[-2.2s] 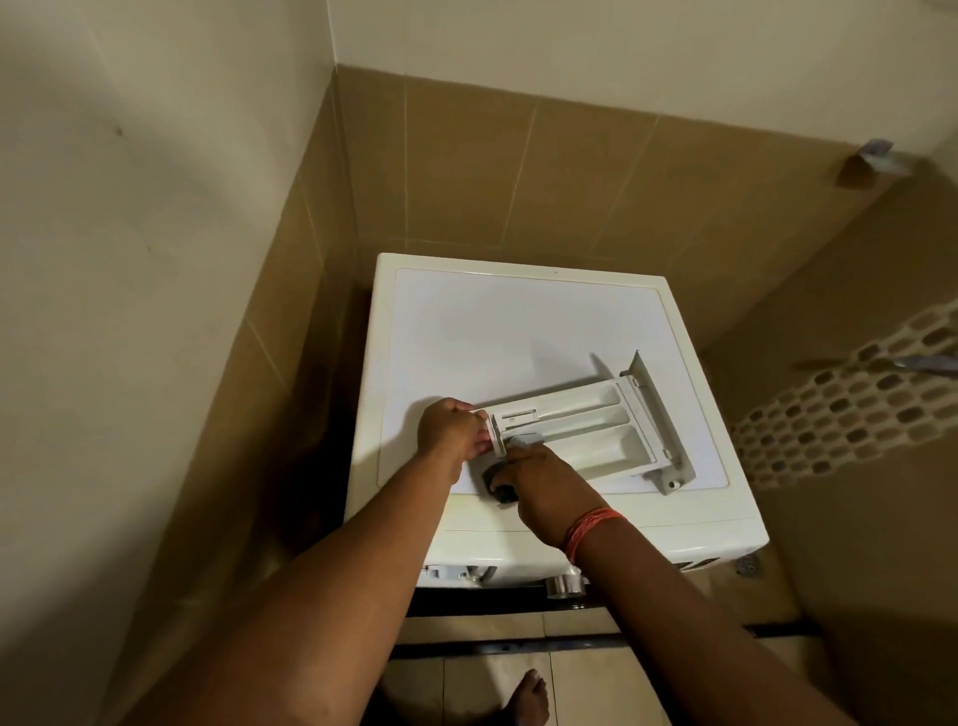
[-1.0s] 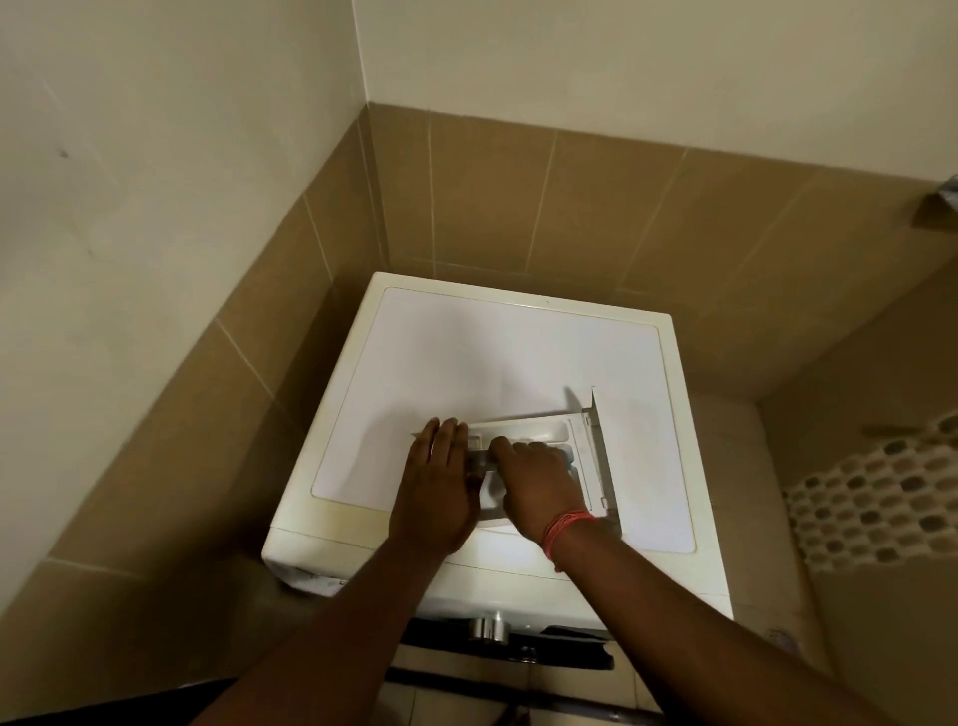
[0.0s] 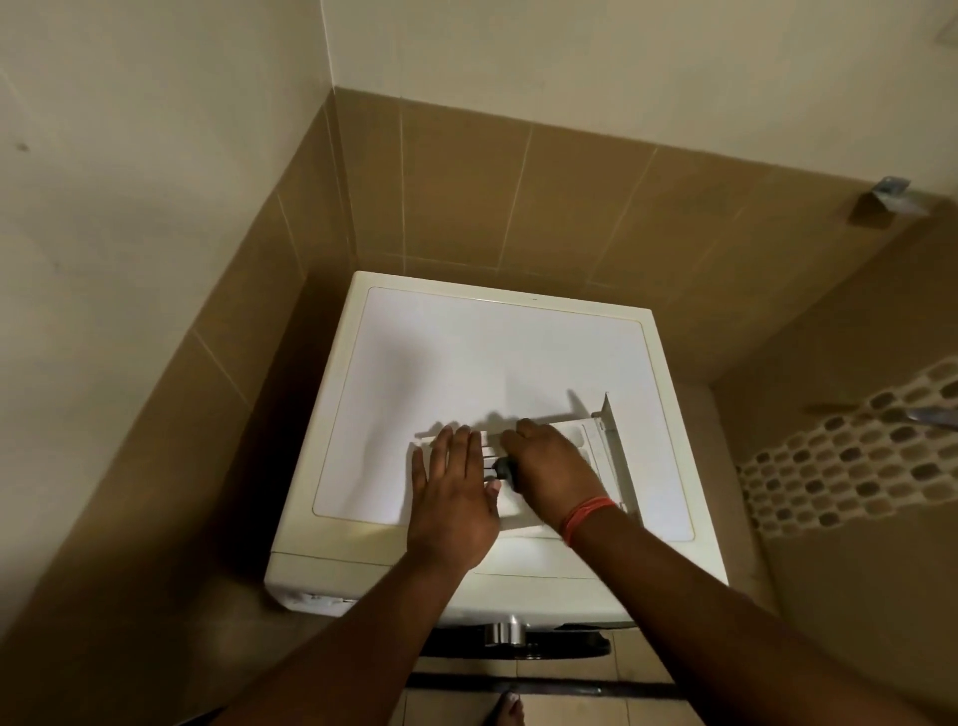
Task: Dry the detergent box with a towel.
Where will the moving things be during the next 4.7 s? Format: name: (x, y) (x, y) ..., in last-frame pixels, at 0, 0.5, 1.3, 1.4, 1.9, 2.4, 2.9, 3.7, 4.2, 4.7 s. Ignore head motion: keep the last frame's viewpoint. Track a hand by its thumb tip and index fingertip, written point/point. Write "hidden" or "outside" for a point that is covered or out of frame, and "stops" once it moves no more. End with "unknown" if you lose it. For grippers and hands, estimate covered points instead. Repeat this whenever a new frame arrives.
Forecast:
small blue towel: (506, 470) (494, 476) (560, 463) (588, 430) (574, 462) (520, 456) (565, 444) (490, 446) (464, 449) (442, 458)
left hand: (488, 479)/(471, 432) (490, 493)/(478, 440) (496, 485)/(477, 437) (496, 483)/(479, 436) (498, 489)/(484, 442) (495, 490)/(484, 441) (499, 486)/(487, 438) (459, 478)/(467, 472) (451, 480)/(460, 477) (451, 488)/(464, 475)
right hand: (523, 475)/(514, 464) (506, 481)/(488, 460) (560, 460)/(569, 453) (596, 425)/(606, 424) (584, 478)/(587, 464) (534, 454)/(527, 446) (578, 435)/(575, 425) (500, 443)/(497, 434) (478, 457)/(460, 454) (456, 469)/(436, 450)

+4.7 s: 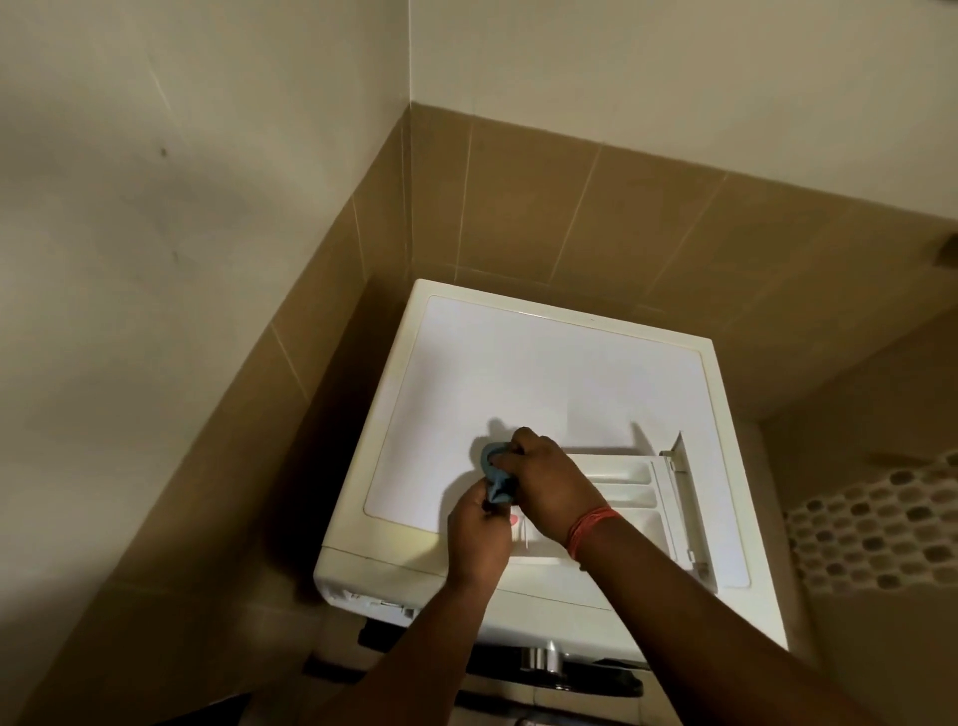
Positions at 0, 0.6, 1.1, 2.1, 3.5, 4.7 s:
white detergent drawer: (596, 506) (604, 512) (616, 509) (613, 494) (619, 491) (602, 518)
small blue towel: (497, 472) (501, 489) (526, 545) (623, 461) (515, 489) (694, 466)
left hand: (503, 503)/(517, 491) (516, 454)/(518, 464) (520, 457)/(523, 462) (518, 471)/(530, 462) (510, 477)/(524, 472) (502, 474)/(511, 463)
right hand: (511, 483)/(492, 462) (521, 521)/(510, 499) (527, 548)/(522, 542) (643, 480)/(637, 473) (525, 502)/(519, 499) (724, 467)/(701, 451)

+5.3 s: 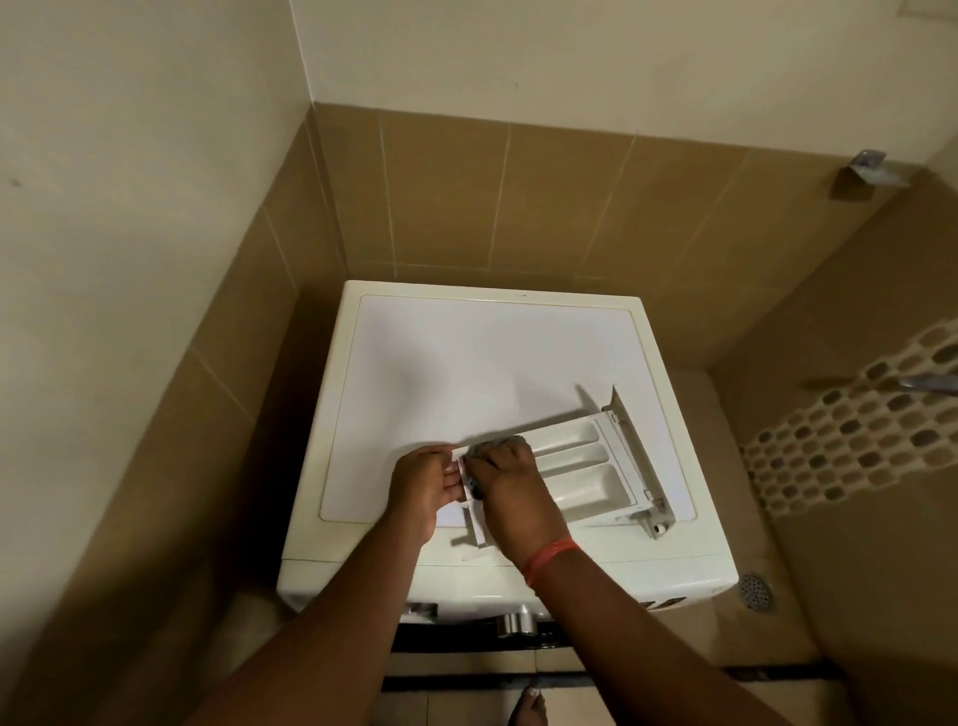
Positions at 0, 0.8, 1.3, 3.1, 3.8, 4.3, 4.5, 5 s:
white detergent drawer: (552, 476) (547, 463) (552, 418) (551, 482) (560, 465) (554, 466) (553, 462) (551, 458)
small blue towel: (474, 476) (631, 503) (626, 466) (572, 552) (575, 509) (572, 510) (528, 505) (569, 495)
left hand: (447, 460)/(460, 449) (450, 452)/(459, 442) (447, 424)/(457, 411) (437, 528)/(454, 531) (514, 497)/(539, 426) (492, 484)/(537, 426) stops
right hand: (489, 496)/(466, 485) (655, 521)/(628, 491) (643, 467)/(633, 454) (604, 563)/(604, 560) (576, 518)/(603, 500) (578, 526)/(607, 496) (531, 523)/(553, 493) (575, 513)/(578, 480)

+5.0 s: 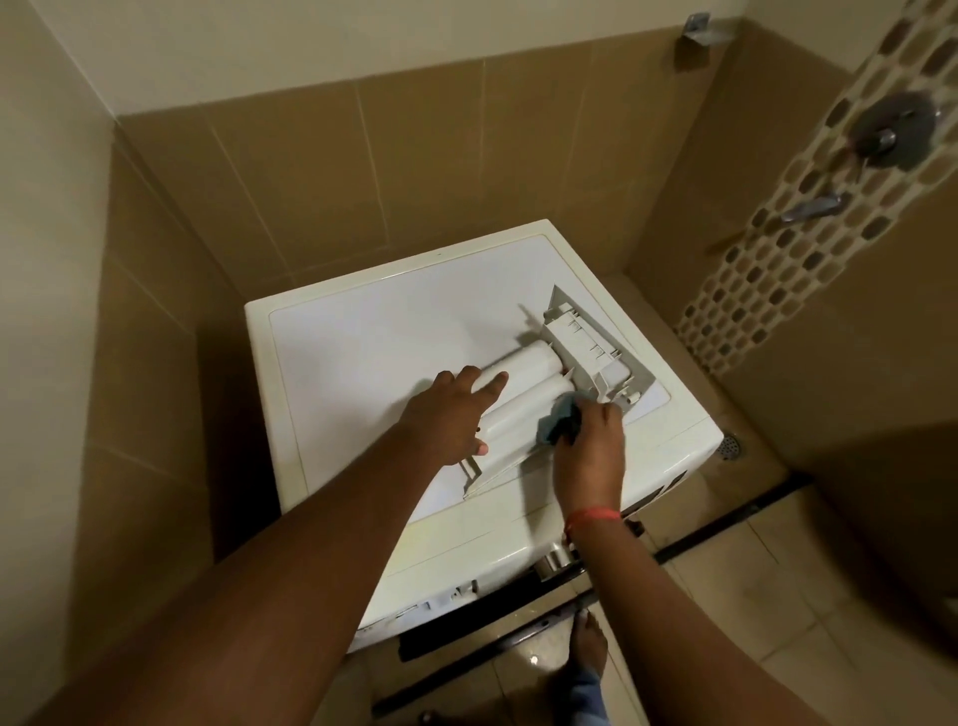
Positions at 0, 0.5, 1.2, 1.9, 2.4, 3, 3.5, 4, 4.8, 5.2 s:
small blue towel: (561, 422) (546, 419) (488, 441) (546, 382) (467, 387) (454, 403) (416, 411) (428, 404) (528, 360) (434, 388)
left hand: (486, 440)/(503, 368) (483, 442)/(501, 368) (474, 438)/(454, 363) (475, 437)/(452, 364) (492, 467)/(487, 417) (485, 499)/(484, 448) (498, 515)/(487, 459) (478, 470)/(489, 465) (480, 517)/(479, 460) (482, 511)/(481, 456)
right hand: (573, 436)/(564, 405) (542, 454)/(522, 423) (503, 448)/(476, 430) (551, 376)/(533, 371) (498, 407)/(464, 388) (478, 407)/(451, 412) (427, 400)/(408, 414) (437, 400)/(423, 406) (553, 378)/(539, 389) (441, 386)/(434, 396)

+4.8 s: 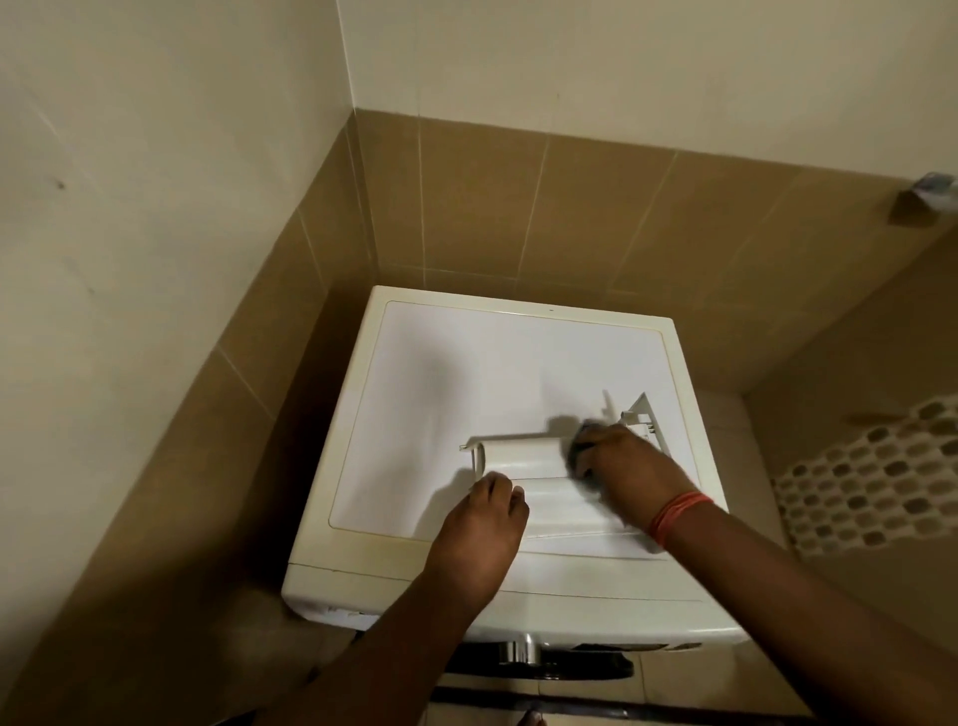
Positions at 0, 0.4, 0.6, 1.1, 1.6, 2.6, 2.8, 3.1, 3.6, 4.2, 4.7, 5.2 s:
white detergent drawer: (566, 485) (571, 484) (571, 487) (583, 482) (583, 485) (584, 482) (582, 483) (582, 479) (585, 482) (584, 477) (585, 480) (569, 454)
small blue towel: (581, 451) (485, 432) (523, 425) (639, 405) (651, 509) (668, 504) (672, 503) (678, 501) (621, 539) (491, 573) (709, 534) (694, 557)
left hand: (468, 571)/(493, 518) (473, 566)/(496, 515) (470, 562)/(495, 517) (545, 516)/(534, 469) (570, 514)/(559, 423) (571, 511)/(555, 420) (570, 511)/(554, 421) (574, 512)/(557, 422) (572, 518)/(555, 429) (567, 514)/(559, 424) (569, 536)/(562, 423) (551, 524)/(529, 418)
right hand: (597, 479)/(578, 482) (492, 433)/(482, 439) (542, 426)/(536, 428) (662, 420)/(641, 416) (664, 570)/(631, 523) (621, 410)/(616, 406) (664, 417)/(646, 421) (699, 557)/(659, 517) (611, 561)/(646, 530) (509, 587)/(495, 554) (712, 562)/(705, 523) (730, 463)/(674, 465)

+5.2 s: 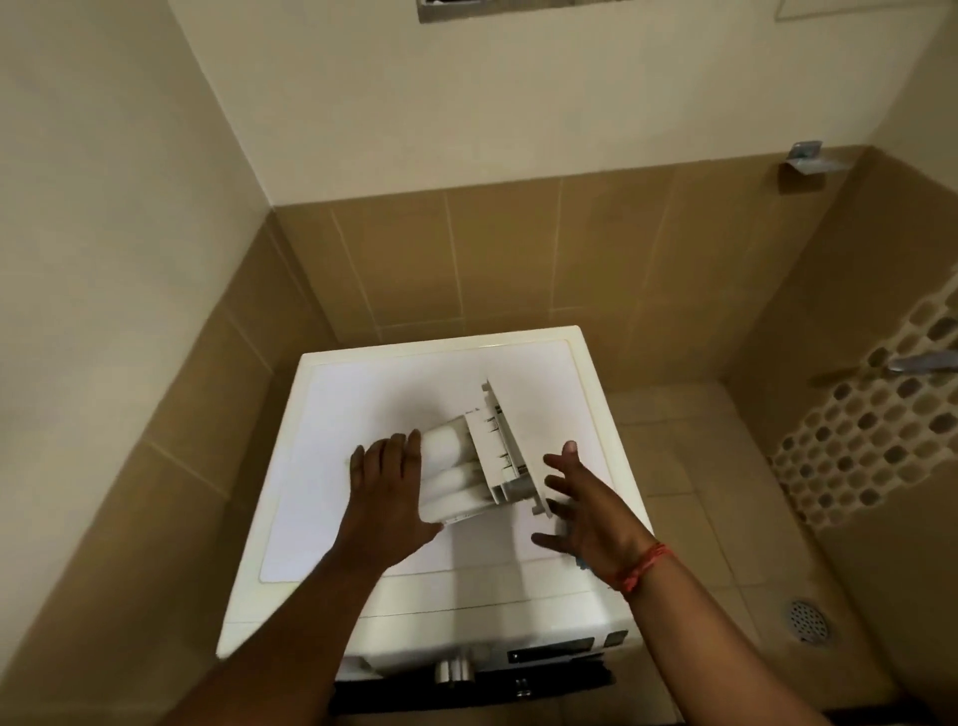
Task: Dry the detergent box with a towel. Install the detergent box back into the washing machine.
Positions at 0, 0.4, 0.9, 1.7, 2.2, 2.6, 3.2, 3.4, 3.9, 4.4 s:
white detergent drawer: (452, 469) (396, 447) (257, 511) outside outside outside outside outside outside outside
left hand: (443, 537)/(409, 443) (381, 509)/(339, 417) (181, 537)/(203, 513) outside outside outside outside outside outside outside
right hand: (567, 445)/(541, 459) (473, 457)/(461, 469) (302, 516)/(349, 486) outside outside outside outside outside outside outside

